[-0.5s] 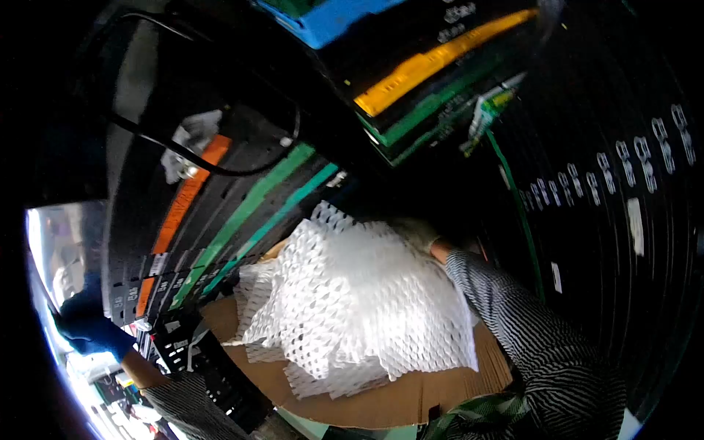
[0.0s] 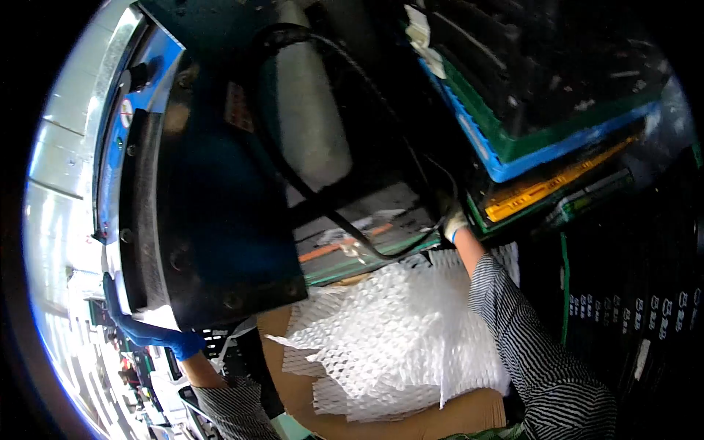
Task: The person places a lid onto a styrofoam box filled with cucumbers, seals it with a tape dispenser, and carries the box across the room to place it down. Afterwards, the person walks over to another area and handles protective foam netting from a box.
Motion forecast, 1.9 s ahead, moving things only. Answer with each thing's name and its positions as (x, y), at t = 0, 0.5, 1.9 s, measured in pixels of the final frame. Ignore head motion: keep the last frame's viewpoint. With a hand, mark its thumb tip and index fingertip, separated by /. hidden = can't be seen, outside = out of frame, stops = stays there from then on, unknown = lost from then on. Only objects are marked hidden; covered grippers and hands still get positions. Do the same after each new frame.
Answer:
cardboard box of white foam netting: (385, 346) (445, 338) (420, 339)
left hand: (125, 301)/(108, 289) (118, 289)/(103, 276) (114, 284)/(102, 269)
right hand: (439, 200)/(435, 183) (437, 170)/(438, 155) (487, 290)/(488, 271)

